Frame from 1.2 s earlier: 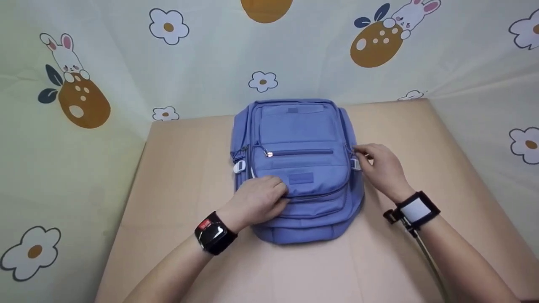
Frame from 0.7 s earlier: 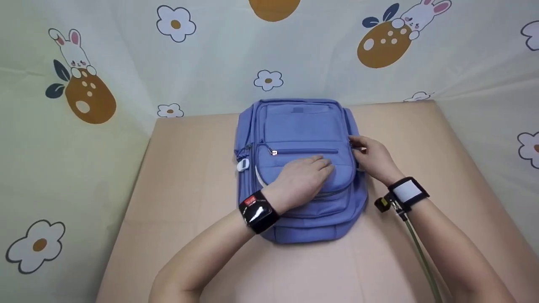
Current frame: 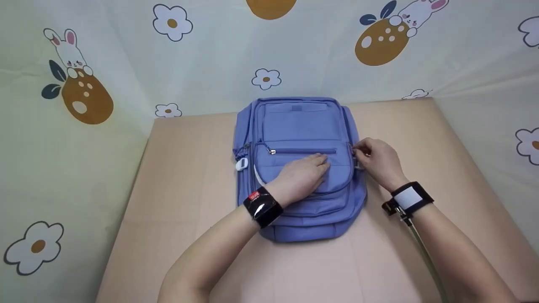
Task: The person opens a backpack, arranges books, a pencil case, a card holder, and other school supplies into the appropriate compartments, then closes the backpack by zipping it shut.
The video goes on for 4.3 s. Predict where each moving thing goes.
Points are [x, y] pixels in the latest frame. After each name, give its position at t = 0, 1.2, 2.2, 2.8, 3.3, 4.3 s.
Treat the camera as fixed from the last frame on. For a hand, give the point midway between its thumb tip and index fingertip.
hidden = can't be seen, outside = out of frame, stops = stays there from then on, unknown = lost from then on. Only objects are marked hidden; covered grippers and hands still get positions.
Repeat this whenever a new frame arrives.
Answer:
backpack zipper pull: [354, 149] [356, 170] [338, 195] [339, 194] [330, 199] [295, 202]
left hand: [325, 172] [310, 195] [308, 196] [275, 195] stops
right hand: [352, 152] [356, 176] [340, 201] [342, 200] [331, 206] [316, 197]

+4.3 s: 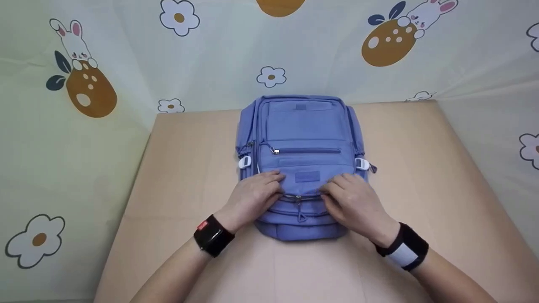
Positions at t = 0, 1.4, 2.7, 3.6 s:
backpack zipper pull: [299, 201] [298, 198] [265, 185] [254, 161]
left hand: [278, 195] [292, 205] [259, 190] [248, 165]
right hand: [320, 196] [337, 195] [299, 198] [296, 198]

